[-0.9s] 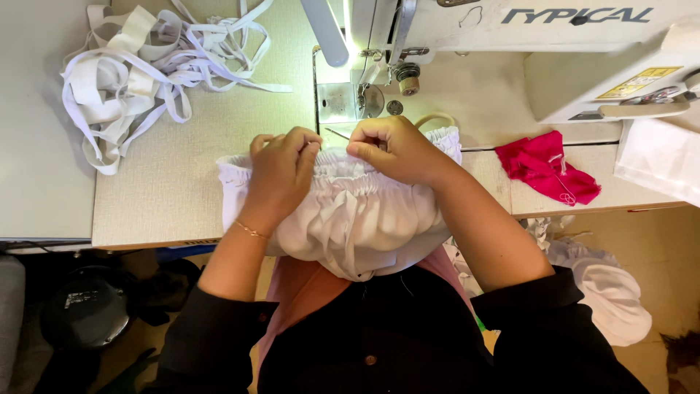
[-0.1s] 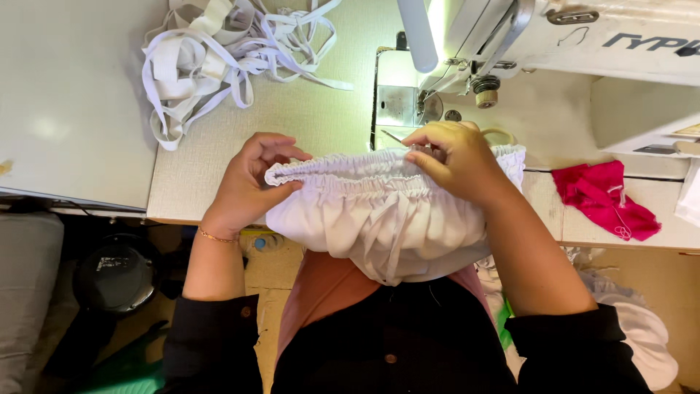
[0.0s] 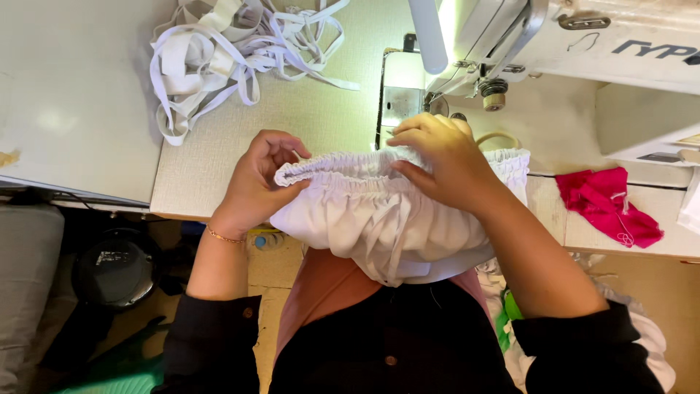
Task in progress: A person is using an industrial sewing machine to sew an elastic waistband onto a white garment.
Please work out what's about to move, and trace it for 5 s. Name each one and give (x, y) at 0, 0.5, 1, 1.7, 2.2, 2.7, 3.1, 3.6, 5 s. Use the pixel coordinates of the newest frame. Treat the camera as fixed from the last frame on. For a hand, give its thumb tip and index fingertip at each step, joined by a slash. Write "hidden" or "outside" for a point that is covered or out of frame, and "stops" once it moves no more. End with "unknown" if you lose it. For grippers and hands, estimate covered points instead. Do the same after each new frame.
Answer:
white garment with elastic waistband: (394, 211) (395, 212) (401, 211) (424, 215) (422, 218) (417, 219) (416, 219) (399, 219) (524, 275)
left hand: (309, 186)/(295, 144) (299, 157)/(296, 154) (288, 164)/(306, 143) (278, 152)/(275, 176) (366, 210)/(363, 185) (337, 179)/(329, 193) (342, 182)/(338, 188) (283, 153)/(264, 175) (522, 298)/(560, 184)
right hand: (394, 164)/(393, 144) (341, 144)/(351, 152) (362, 186)/(365, 164) (394, 164)/(392, 160) (381, 168)/(382, 165) (363, 183)/(362, 184) (375, 171)/(372, 186) (485, 193)/(483, 171) (629, 241)/(672, 234)

